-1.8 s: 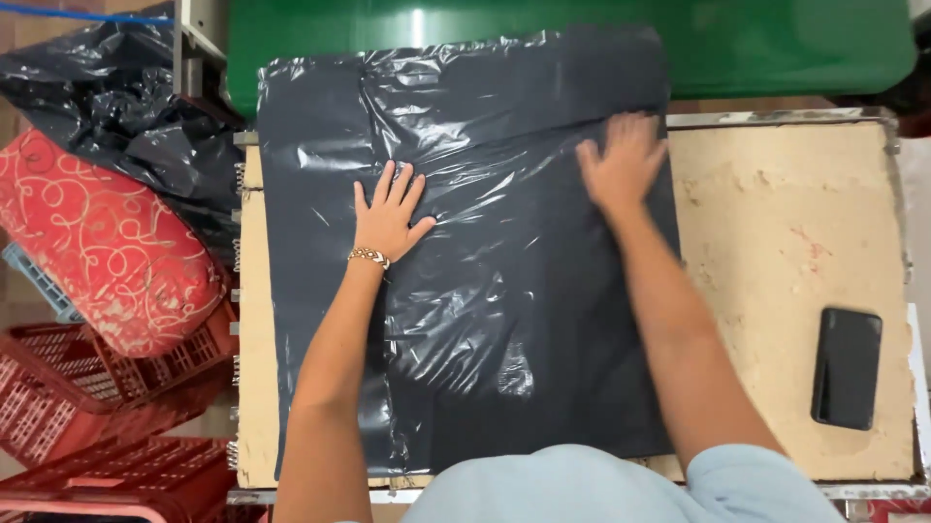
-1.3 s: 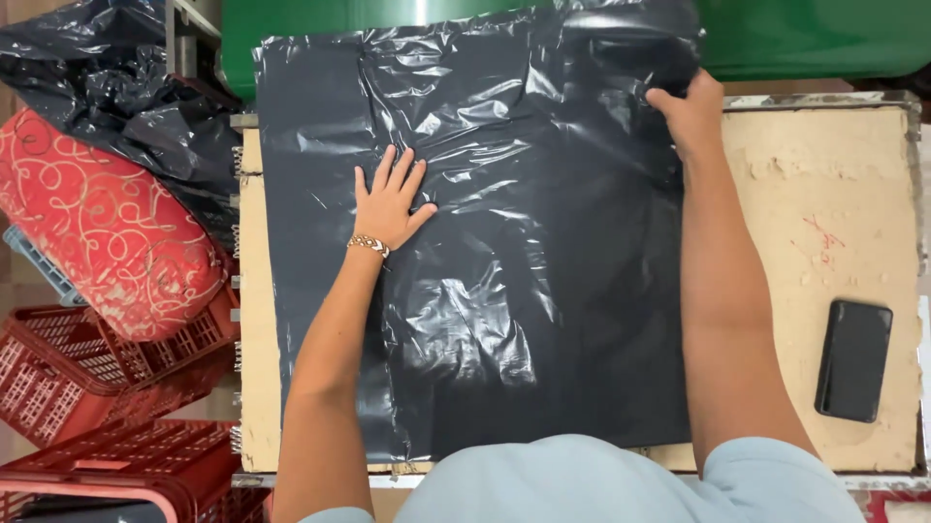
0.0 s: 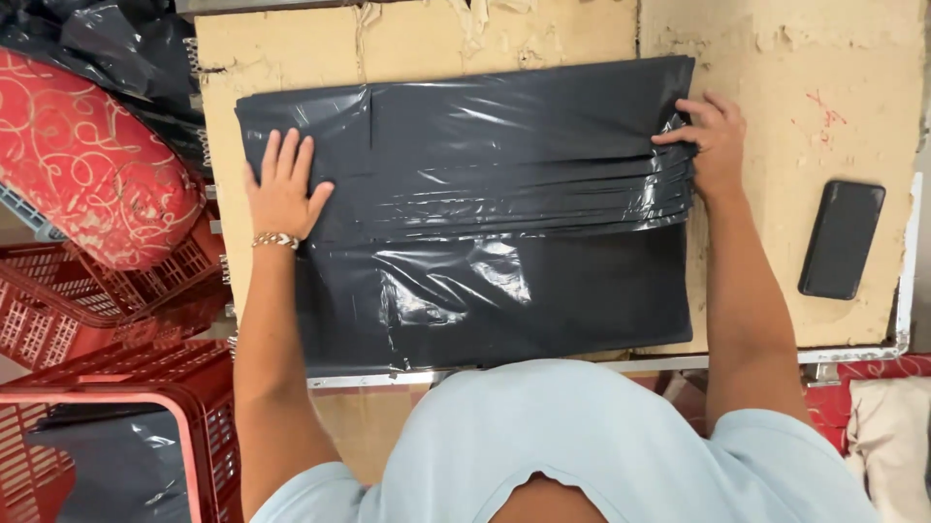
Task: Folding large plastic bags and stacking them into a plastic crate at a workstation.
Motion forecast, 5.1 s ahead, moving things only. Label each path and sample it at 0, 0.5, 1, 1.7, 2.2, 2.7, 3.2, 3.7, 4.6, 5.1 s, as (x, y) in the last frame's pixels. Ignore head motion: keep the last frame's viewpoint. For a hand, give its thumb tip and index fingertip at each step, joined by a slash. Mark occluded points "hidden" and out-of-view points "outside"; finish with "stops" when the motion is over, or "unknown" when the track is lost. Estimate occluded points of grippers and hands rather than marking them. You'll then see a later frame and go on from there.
stack of black plastic bags: (477, 215) (486, 213) (484, 218) (485, 265) (481, 266) (482, 248) (484, 244) (480, 237) (587, 276) (600, 251)
left hand: (333, 180)/(309, 138) (347, 91)/(340, 83) (282, 97)/(277, 89) (272, 293)/(278, 300) (363, 342)/(355, 315) (433, 292)/(407, 246) (482, 244)/(473, 194) (365, 282)/(303, 232) (475, 236)/(475, 233) (498, 251)/(483, 259)
right hand: (669, 129)/(658, 134) (613, 69)/(618, 59) (647, 66)/(644, 65) (708, 256)/(693, 249) (621, 317)/(619, 299) (498, 282)/(520, 237) (465, 223)/(477, 180) (638, 207)/(697, 178) (551, 356)/(545, 345) (577, 335)/(576, 329)

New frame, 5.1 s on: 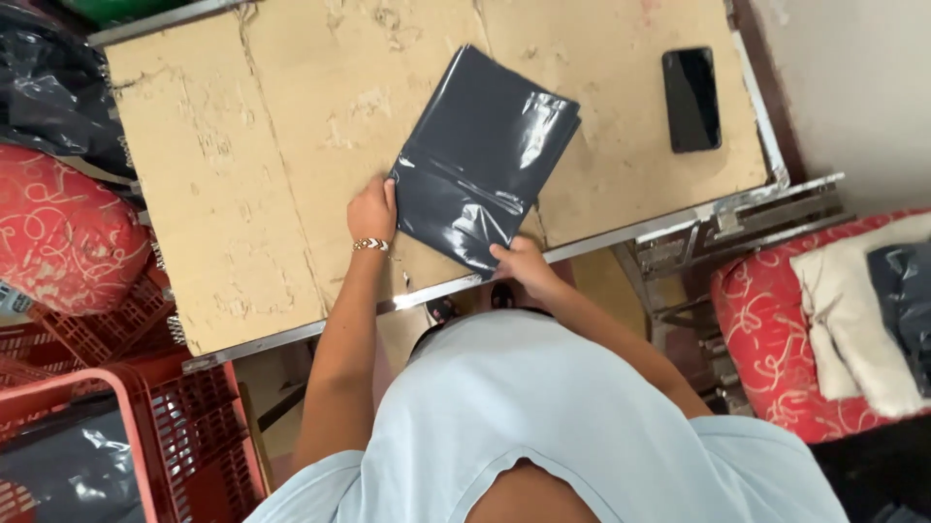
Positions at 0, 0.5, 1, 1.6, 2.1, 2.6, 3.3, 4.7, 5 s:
stack of black plastic bags: (483, 160) (515, 160) (178, 432) outside outside outside outside outside outside
left hand: (392, 180)/(384, 195) (470, 104)/(455, 87) (271, 332)/(229, 305) outside outside outside outside (472, 360)/(462, 329) (456, 330)/(448, 303)
right hand: (488, 244)/(490, 245) (545, 236)/(545, 224) (400, 189)/(407, 173) outside outside outside outside (547, 241)/(537, 238) (539, 197)/(536, 190)

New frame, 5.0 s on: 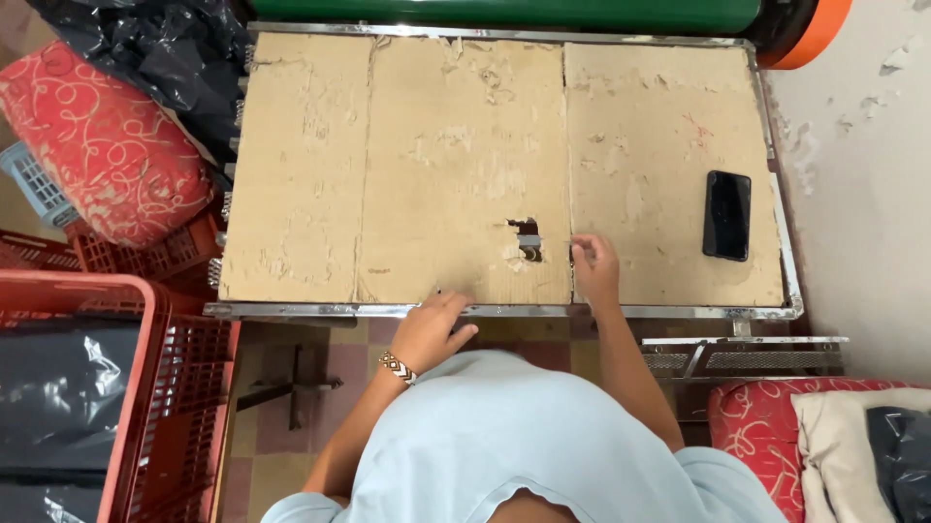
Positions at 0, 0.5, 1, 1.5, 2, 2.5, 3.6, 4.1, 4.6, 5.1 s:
stack of black plastic bags: hidden hidden hidden hidden hidden outside (424, 230) (448, 252) (425, 256) (406, 254)
left hand: (472, 331)/(471, 306) (410, 262)/(408, 244) (405, 192)/(404, 189) (410, 176)/(411, 175) (418, 61)/(418, 68) (411, 10)/(417, 18) (379, 302)/(398, 308) (276, 349)/(273, 345) (279, 318)/(278, 324) (274, 311)/(254, 286)
right hand: (574, 243)/(572, 238) (557, 191)/(570, 178) (565, 183)/(590, 175) (569, 180)/(592, 173) (567, 175)/(591, 169) (566, 172)/(591, 166) (615, 241)/(617, 232) (618, 309)/(626, 309) (598, 318)/(612, 319) (566, 314)/(586, 315)

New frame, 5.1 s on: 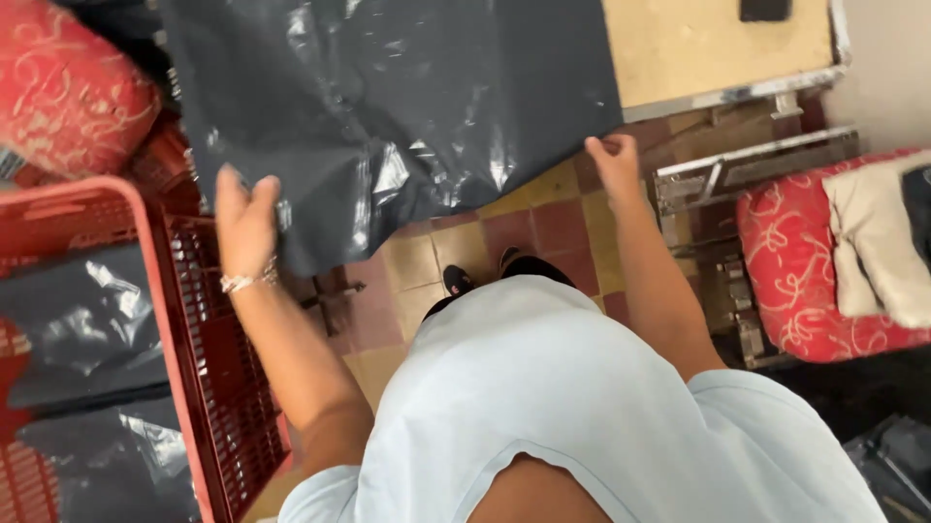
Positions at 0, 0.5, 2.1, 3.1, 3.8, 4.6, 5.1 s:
stack of black plastic bags: (400, 102) (411, 91) (464, 107) outside outside outside outside
left hand: (275, 178)/(243, 155) (262, 162)/(240, 149) (119, 181)/(6, 129) (262, 85)/(262, 87) (302, 104)/(257, 98) outside outside
right hand: (588, 138)/(609, 137) (616, 131)/(616, 132) unknown

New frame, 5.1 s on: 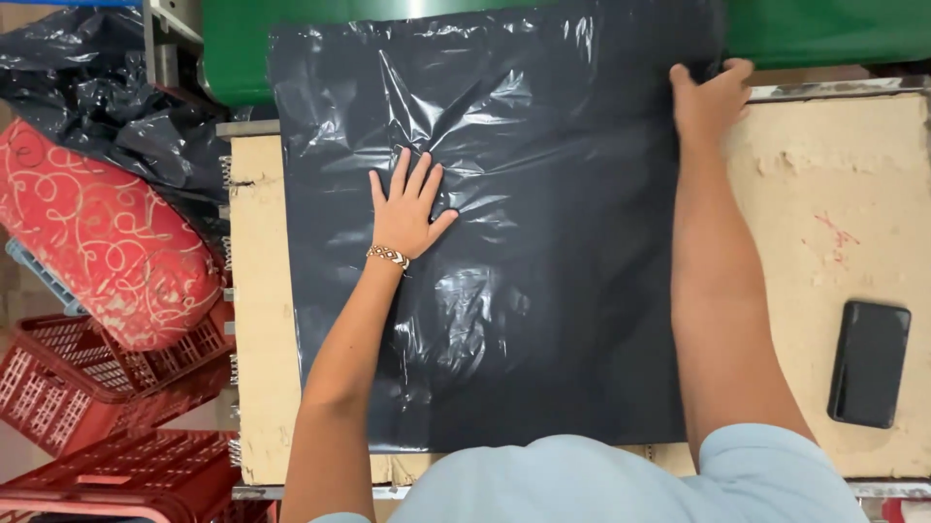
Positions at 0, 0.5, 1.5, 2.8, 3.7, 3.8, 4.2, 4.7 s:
stack of black plastic bags: (492, 232) (516, 276) (510, 287) (515, 302) (527, 305) (533, 366) (523, 394) (520, 388)
left hand: (459, 211)/(440, 165) (396, 202)/(368, 182) (380, 239)/(350, 205) (359, 227)/(364, 212) (330, 226)/(322, 219) (320, 290)/(313, 286) (359, 464)/(361, 458) (489, 460)/(480, 411)
right hand: (679, 69)/(722, 68) (702, 178)/(705, 163) (659, 179)/(652, 170) (648, 250)/(649, 253) unknown

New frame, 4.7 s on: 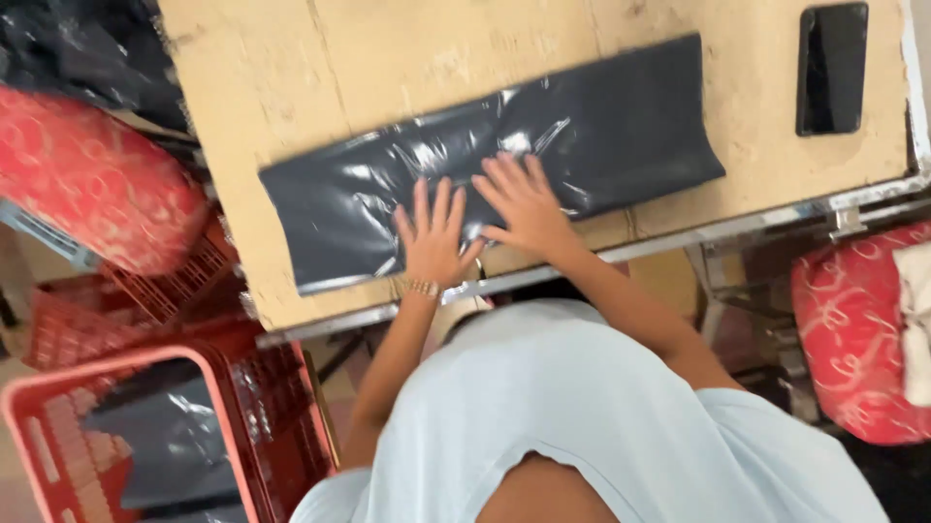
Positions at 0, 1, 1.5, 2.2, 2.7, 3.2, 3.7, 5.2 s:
stack of black plastic bags: (495, 157) (503, 175) (562, 216) (603, 169) (365, 405) outside (122, 516) (73, 496)
left hand: (481, 240)/(461, 192) (402, 272)/(396, 269) (472, 143)/(495, 188) (592, 88)/(559, 73) (365, 292)/(322, 280) unknown
right hand: (477, 231)/(475, 178) (450, 287)/(434, 230) (568, 249)/(555, 250) (582, 272)/(577, 272) (493, 207)/(491, 180) (133, 431)/(86, 424) (186, 407)/(150, 409) (454, 309)/(454, 310)

